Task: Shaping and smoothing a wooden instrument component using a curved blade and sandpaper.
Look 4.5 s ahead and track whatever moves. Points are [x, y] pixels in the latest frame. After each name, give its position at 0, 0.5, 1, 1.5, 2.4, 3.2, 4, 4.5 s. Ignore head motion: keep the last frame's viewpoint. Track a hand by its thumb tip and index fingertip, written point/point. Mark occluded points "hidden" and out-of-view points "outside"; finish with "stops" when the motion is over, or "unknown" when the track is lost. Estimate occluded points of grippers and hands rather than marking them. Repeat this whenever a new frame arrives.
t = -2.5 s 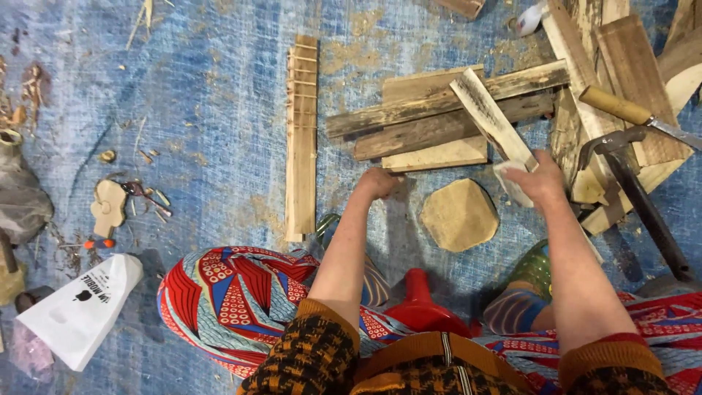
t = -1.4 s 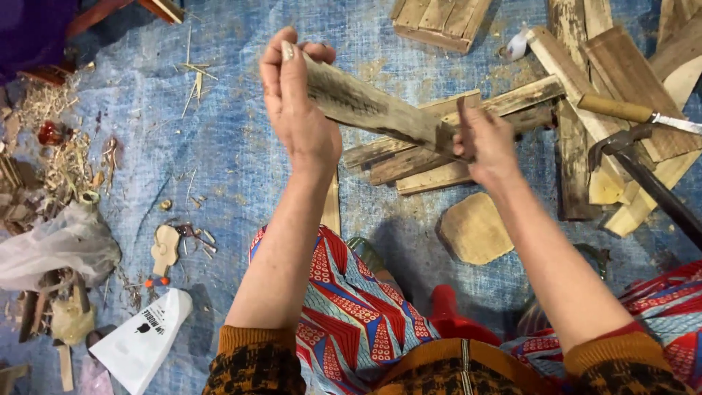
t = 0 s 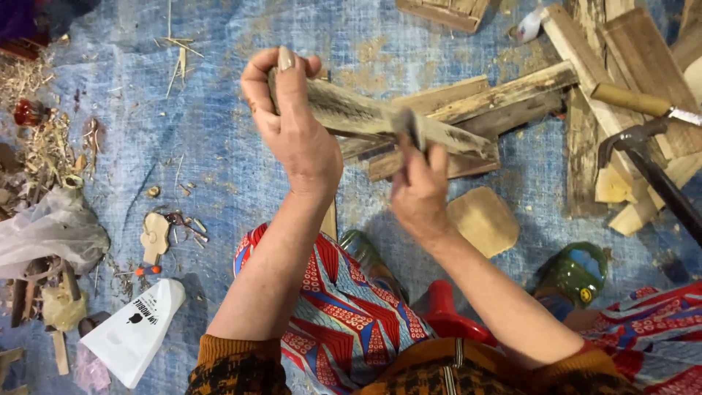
weathered wooden slat with dark streaks: [378, 118] [370, 119] [367, 121] [366, 126] [373, 123] [370, 120] [351, 113] [358, 115]
folded piece of sandpaper: [408, 127] [419, 129] [405, 130] [444, 140] [452, 142] [503, 142] [463, 138] [446, 128]
left hand: [285, 64]/[284, 59] [293, 69]/[290, 60] [291, 70]/[285, 61] [291, 73]/[286, 64] [275, 64]/[278, 63] [273, 67]/[265, 66] [268, 64]/[257, 61] [268, 64]/[257, 63]
right hand: [408, 162]/[405, 133] [408, 167]/[405, 133] [404, 165]/[395, 134] [433, 170]/[431, 140] [441, 168]/[440, 138] [486, 152]/[487, 152] [457, 166]/[455, 142] [448, 160]/[443, 142]

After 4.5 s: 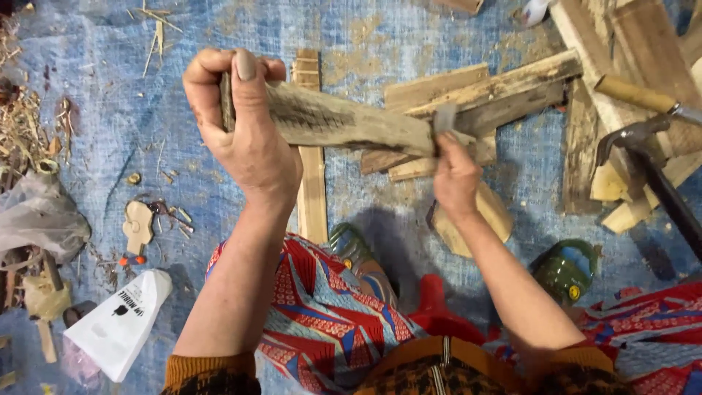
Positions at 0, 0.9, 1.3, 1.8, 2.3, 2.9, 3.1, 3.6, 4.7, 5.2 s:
weathered wooden slat with dark streaks: [351, 124] [350, 125] [355, 127] [344, 129] [347, 124] [348, 123] [347, 124] [349, 122] [328, 121] [326, 122]
folded piece of sandpaper: [444, 121] [473, 131] [478, 135] [411, 121] [446, 120] [467, 124] [479, 138] [458, 146] [442, 121] [354, 95]
left hand: [245, 67]/[232, 63] [250, 68]/[238, 64] [246, 69]/[234, 65] [244, 69]/[232, 68] [248, 68]/[237, 64] [243, 65]/[231, 62] [242, 65]/[235, 61] [236, 59]/[236, 56] [227, 72]/[249, 41] [239, 78]/[258, 20]
right hand: [445, 155]/[440, 136] [467, 159]/[461, 140] [473, 156]/[470, 140] [419, 156]/[413, 130] [448, 152]/[445, 131] [460, 155]/[457, 133] [465, 165]/[466, 141] [441, 165]/[439, 154] [435, 149]/[431, 152] [365, 146]/[340, 112]

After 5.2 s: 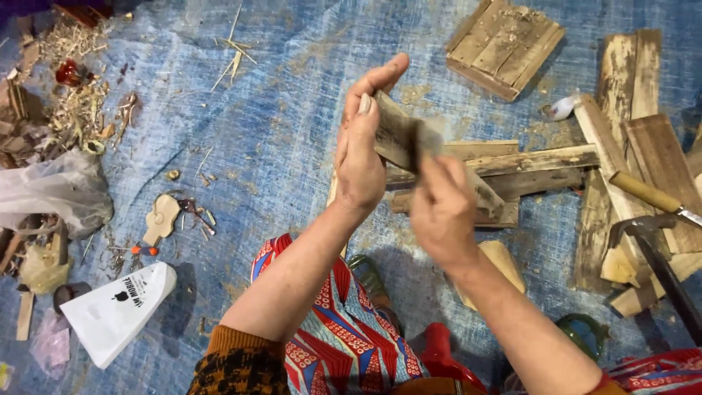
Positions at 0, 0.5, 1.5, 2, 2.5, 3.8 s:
weathered wooden slat with dark streaks: [422, 149] [462, 170] [428, 139] [432, 141] [437, 130] [428, 131]
folded piece of sandpaper: [428, 138] [410, 110] [462, 153] [479, 143] [474, 131] [478, 156]
left hand: [370, 104]/[393, 70] [375, 107]/[412, 67] [382, 95]/[426, 57] [385, 89]/[431, 50] [406, 89]/[450, 48] [386, 78]/[422, 40]
right hand: [426, 180]/[413, 149] [419, 161]/[406, 133] [462, 182]/[457, 157] [472, 176]/[472, 141] [463, 171]/[469, 137] [472, 187]/[472, 152]

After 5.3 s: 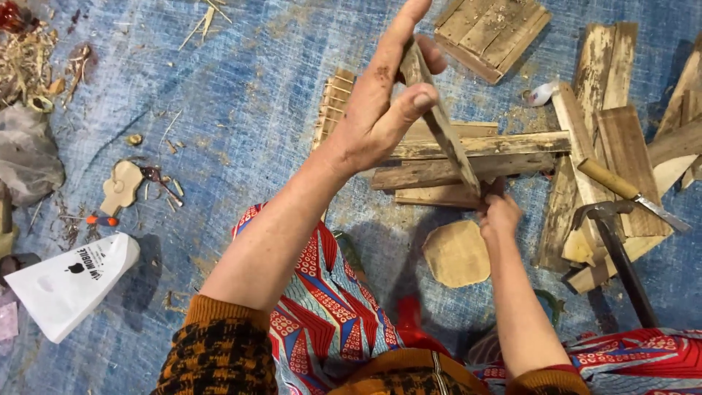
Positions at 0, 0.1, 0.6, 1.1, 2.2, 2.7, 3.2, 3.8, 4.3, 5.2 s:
weathered wooden slat with dark streaks: [443, 126] [441, 131] [423, 114] [411, 105] [409, 106] [413, 99] [345, 67] [348, 86] [416, 111] [387, 119]
folded piece of sandpaper: [489, 190] [498, 181] [488, 144] [485, 139] [467, 154] [479, 161] [421, 188] [438, 174] [471, 166] [446, 146]
left hand: [431, 92]/[420, 7] [438, 89]/[414, 28] [412, 52]/[391, 44] [386, 44]/[375, 13] [358, 50]/[352, 35] [360, 48]/[351, 31] [253, 39]/[244, 10] [255, 44]/[251, 26] [355, 65]/[346, 46] [310, 68]/[302, 59]
right hand: [486, 200]/[490, 193] [492, 193]/[492, 182] [476, 176]/[483, 146] [464, 167]/[477, 136] [459, 182]/[466, 157] [478, 179]/[481, 163] [426, 194]/[429, 191] [444, 181]/[446, 179] [467, 184]/[473, 165] [447, 174]/[444, 149]

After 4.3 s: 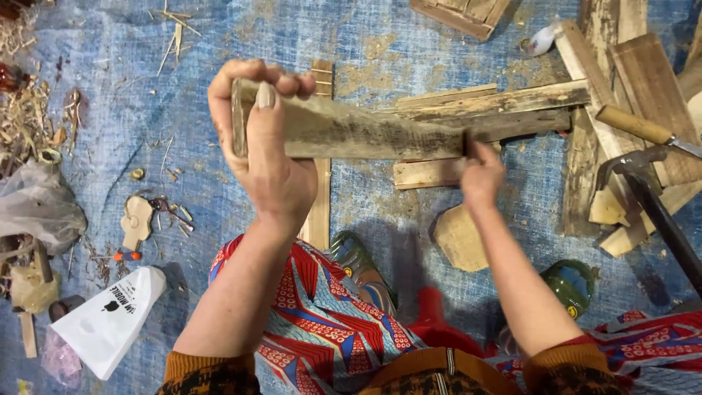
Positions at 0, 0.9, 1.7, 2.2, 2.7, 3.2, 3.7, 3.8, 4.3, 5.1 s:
weathered wooden slat with dark streaks: [356, 129] [340, 133] [370, 140] [361, 137] [356, 137] [352, 140] [354, 138] [353, 136] [349, 139] [342, 143]
folded piece of sandpaper: [469, 143] [436, 128] [477, 140] [473, 141] [466, 149] [461, 147] [470, 154] [451, 145] [445, 146] [432, 145]
left hand: [270, 96]/[255, 75] [238, 99]/[225, 92] [291, 125]/[264, 100] [286, 118]/[264, 100] [273, 105]/[257, 89] [266, 110]/[251, 93] [274, 103]/[261, 86] [274, 100]/[262, 84] [276, 100]/[263, 85] [278, 108]/[263, 92]
right hand: [468, 163]/[471, 141] [442, 157]/[435, 132] [471, 162]/[472, 141] [464, 169]/[469, 143] [462, 171]/[460, 150] [455, 173]/[457, 148] [463, 176]/[465, 152] [441, 177]/[447, 146] [436, 181]/[437, 148] [438, 183]/[439, 145]

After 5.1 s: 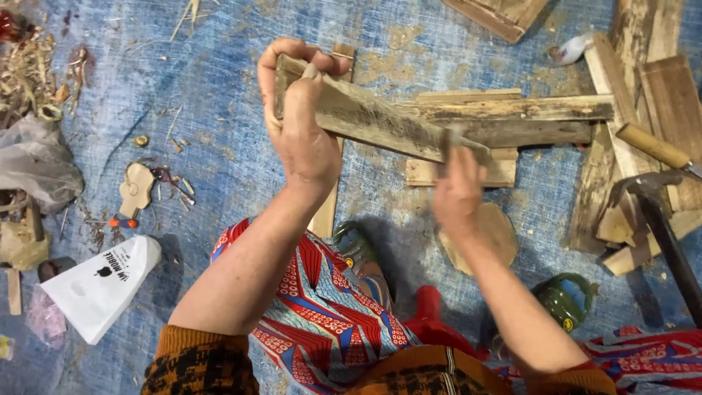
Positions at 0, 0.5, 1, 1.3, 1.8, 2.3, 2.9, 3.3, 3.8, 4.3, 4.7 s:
weathered wooden slat with dark streaks: [378, 121] [386, 123] [381, 127] [381, 128] [379, 127] [384, 116] [384, 118] [379, 108] [395, 103] [409, 113] [401, 104]
folded piece of sandpaper: [451, 139] [424, 126] [414, 118] [485, 146] [457, 124] [412, 96] [454, 116] [411, 104] [415, 87] [487, 153] [425, 105]
left hand: [317, 77]/[305, 58] [329, 82]/[320, 60] [332, 89]/[324, 62] [324, 88]/[316, 63] [337, 88]/[335, 56] [308, 54]/[346, 40] [309, 52]/outside [305, 43]/outside [334, 39]/outside [330, 26]/outside [335, 36]/outside
right hand: [452, 179]/[458, 141] [430, 169]/[429, 133] [417, 160]/[417, 125] [473, 167]/[479, 143] [452, 155]/[455, 126] [416, 147]/[416, 103] [442, 155]/[451, 116] [423, 148]/[421, 109] [409, 146]/[413, 97] [465, 173]/[492, 138] [416, 163]/[424, 121]

